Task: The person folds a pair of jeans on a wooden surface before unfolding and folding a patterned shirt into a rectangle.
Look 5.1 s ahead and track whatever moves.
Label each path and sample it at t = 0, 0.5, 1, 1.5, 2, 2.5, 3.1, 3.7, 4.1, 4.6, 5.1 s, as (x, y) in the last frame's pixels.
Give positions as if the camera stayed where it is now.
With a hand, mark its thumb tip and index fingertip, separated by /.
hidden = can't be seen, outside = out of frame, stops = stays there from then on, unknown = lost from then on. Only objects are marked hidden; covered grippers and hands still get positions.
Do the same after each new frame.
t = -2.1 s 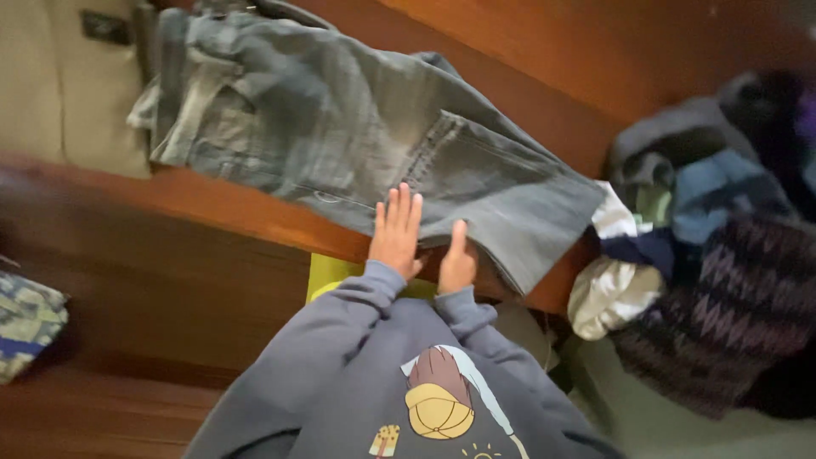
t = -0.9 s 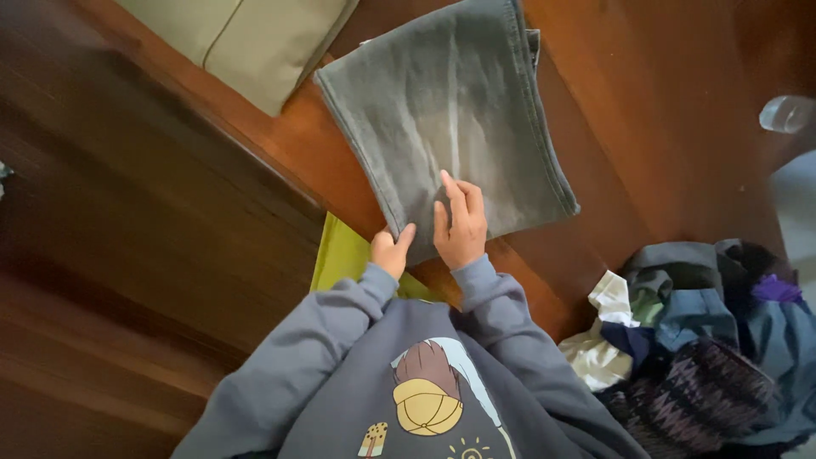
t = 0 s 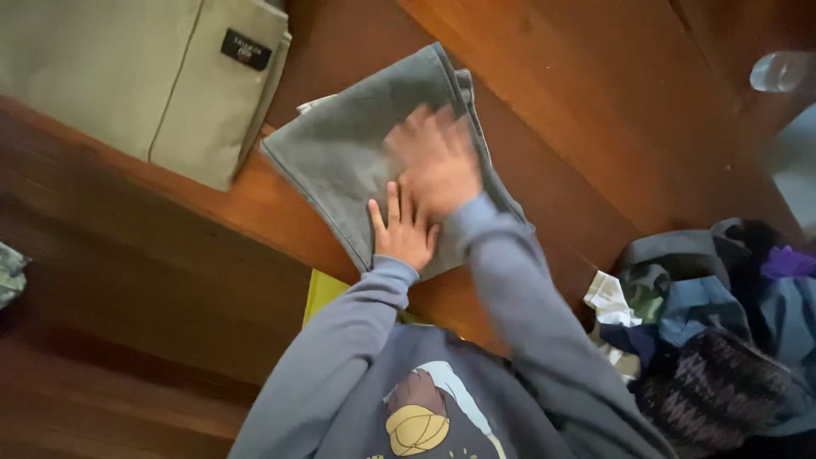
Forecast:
gray jeans: (389, 159) (403, 163) (444, 202) (597, 233) (480, 192) (425, 164) (405, 143) (389, 132) (405, 145) (446, 169) (465, 190)
left hand: (438, 229)/(424, 189) (429, 187)/(439, 150) (489, 167)/(494, 156) (564, 303)/(581, 297) (448, 243)/(467, 222) (389, 180)/(417, 149) (321, 159)/(299, 136) (303, 134)/(292, 132) (345, 145)/(349, 109) (391, 169)/(368, 124) (417, 198)/(397, 163)
right hand: (419, 155)/(412, 119) (440, 189)/(463, 154) (488, 203)/(517, 182) (587, 329)/(609, 306) (485, 249)/(495, 228) (421, 186)/(447, 154) (334, 157)/(334, 114) (316, 136)/(314, 91) (345, 142)/(352, 100) (463, 193)/(501, 171) (480, 228)/(515, 213)

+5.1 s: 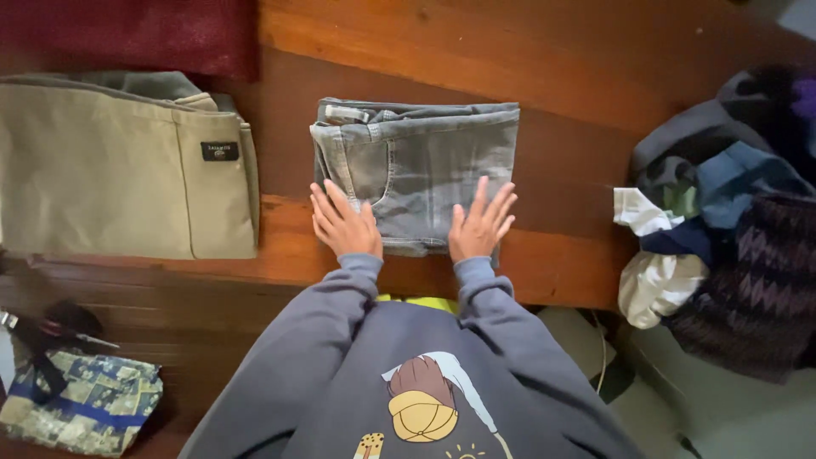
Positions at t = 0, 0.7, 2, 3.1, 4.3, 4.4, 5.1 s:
gray jeans: (416, 176) (339, 157) outside outside (66, 105) (43, 81) (41, 76)
left hand: (372, 202)/(331, 180) (297, 192)/(270, 186) (62, 38)/outside (131, 106)/(145, 112) (38, 200)/(30, 188) (51, 195)/(4, 173) (119, 133)/(61, 81)
right hand: (456, 205)/(481, 175) (409, 176)/(432, 172) (90, 48)/outside (113, 53)/outside (176, 177)/(201, 127) (173, 164)/(194, 108) (172, 127)/(192, 73)

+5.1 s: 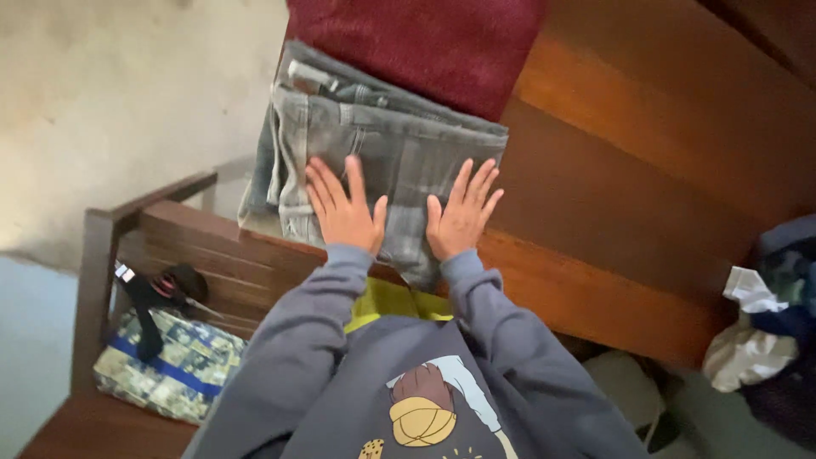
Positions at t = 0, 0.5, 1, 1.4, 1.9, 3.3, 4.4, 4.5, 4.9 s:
gray jeans: (380, 166) (400, 213) stops
purple patterned shirt: (784, 395) (784, 395) (784, 395) (784, 395) (784, 395) outside (649, 314) (644, 316) (658, 326)
left hand: (386, 199)/(362, 157) (438, 269)/(440, 225) (587, 364)/(609, 346) (615, 406)/(638, 387) (628, 407)/(653, 394) outside (670, 349)/(646, 327) (667, 341)/(628, 326) (618, 344)/(620, 325)
right hand: (427, 199)/(463, 162) (462, 261)/(503, 234) (603, 369)/(639, 356) (634, 407)/(655, 392) (660, 428)/(684, 418) outside (669, 372)/(683, 364) (658, 381)/(670, 376) (711, 407)/(735, 382)

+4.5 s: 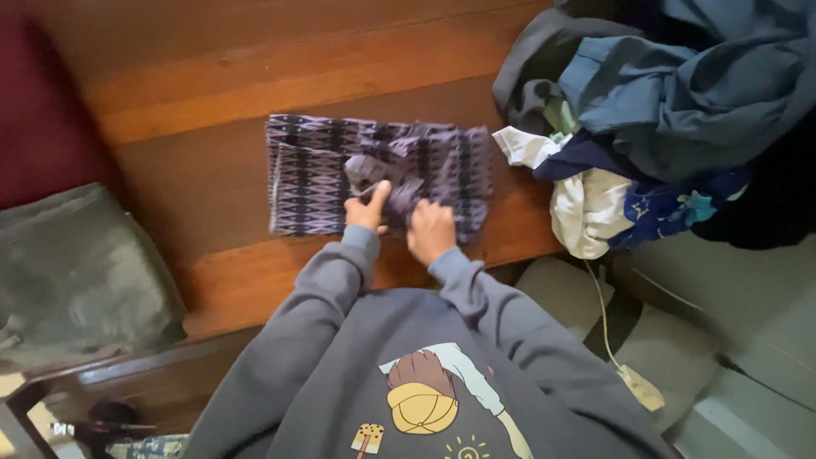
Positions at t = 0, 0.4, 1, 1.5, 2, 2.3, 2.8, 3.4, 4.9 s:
purple patterned shirt: (380, 176) (383, 176) (392, 190) (386, 181) (349, 189) (359, 179) (398, 159) (402, 151) (355, 188)
left hand: (386, 185)/(366, 196) (372, 219)/(362, 200) (404, 220)/(410, 204) (454, 212)/(435, 191) (364, 228)/(347, 217) (362, 223)/(364, 203) (317, 242)/(341, 214) (404, 188)/(399, 163) (335, 266)/(302, 252)
right hand: (414, 228)/(420, 215) (410, 222)/(409, 180) (486, 210)/(481, 204) (430, 260)/(427, 240) (378, 147)/(380, 113) (353, 160)/(368, 142) (526, 200)/(519, 189) (428, 195)/(407, 154) (335, 250)/(300, 243)

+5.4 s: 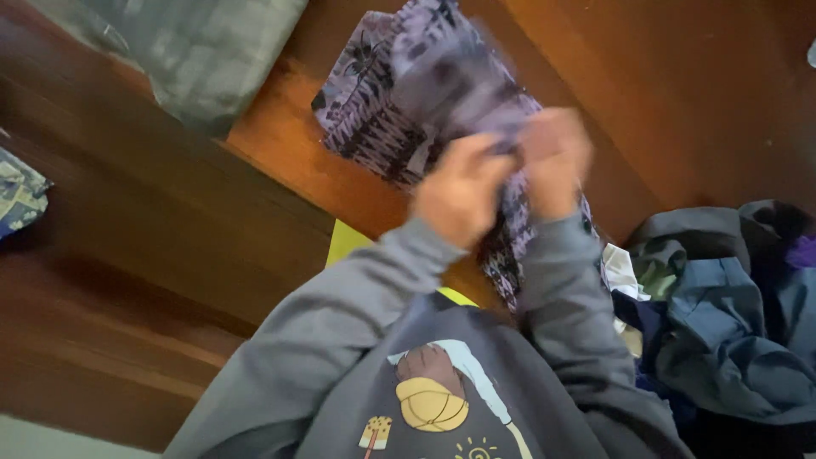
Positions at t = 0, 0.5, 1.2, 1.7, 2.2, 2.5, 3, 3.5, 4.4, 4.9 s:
purple patterned shirt: (453, 134) (472, 152) (487, 186) (562, 212) (511, 190) (493, 195) (489, 150) (467, 118) (448, 113) (450, 96)
left hand: (493, 178)/(508, 161) (470, 216)/(480, 204) (503, 247)/(525, 223) (584, 222)/(610, 197) (478, 272)/(505, 249) (455, 277)/(475, 259) (406, 164)/(367, 149) (335, 160)/(321, 153) (372, 165)/(376, 137) (376, 151)/(377, 135)
right hand: (532, 127)/(532, 127) (494, 236)/(509, 221) (510, 275)/(526, 267) (625, 276)/(636, 254) (528, 267)/(560, 247) (534, 264)/(562, 246) (435, 193)/(440, 192) (398, 195)/(399, 193) (423, 171)/(435, 158) (371, 77)/(384, 52)

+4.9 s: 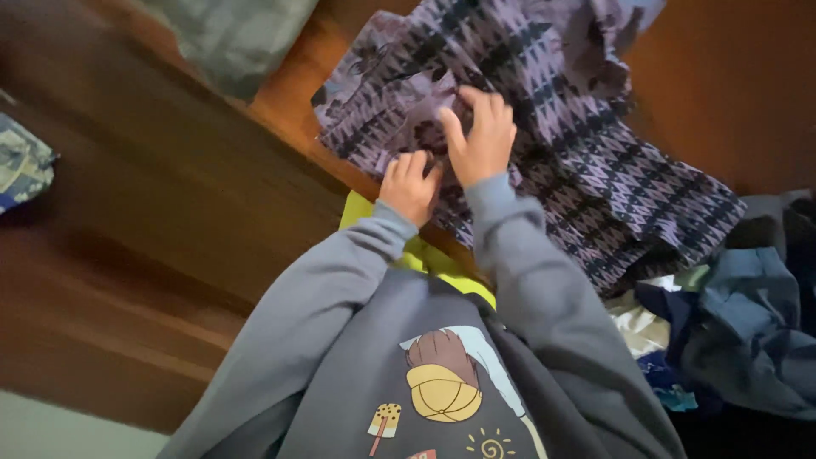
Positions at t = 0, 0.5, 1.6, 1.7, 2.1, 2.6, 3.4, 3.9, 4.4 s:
purple patterned shirt: (523, 140) (516, 137) (508, 137) (509, 142) (503, 144) (510, 141) (513, 184) (549, 204) (583, 228)
left hand: (434, 184)/(438, 168) (420, 141)/(413, 95) (417, 71)/(405, 75) (422, 85)/(406, 75) (417, 85)/(409, 62) (409, 98)/(397, 69) (420, 176)/(418, 144) (430, 191)/(419, 183) (501, 185)/(509, 163)
right hand: (445, 114)/(463, 92) (437, 136)/(433, 117) (391, 179)/(406, 163) (394, 175)/(405, 168) (395, 178)/(401, 165) (397, 173)/(403, 157) (462, 213)/(463, 208) (472, 229)/(473, 225) (544, 233)/(533, 241)

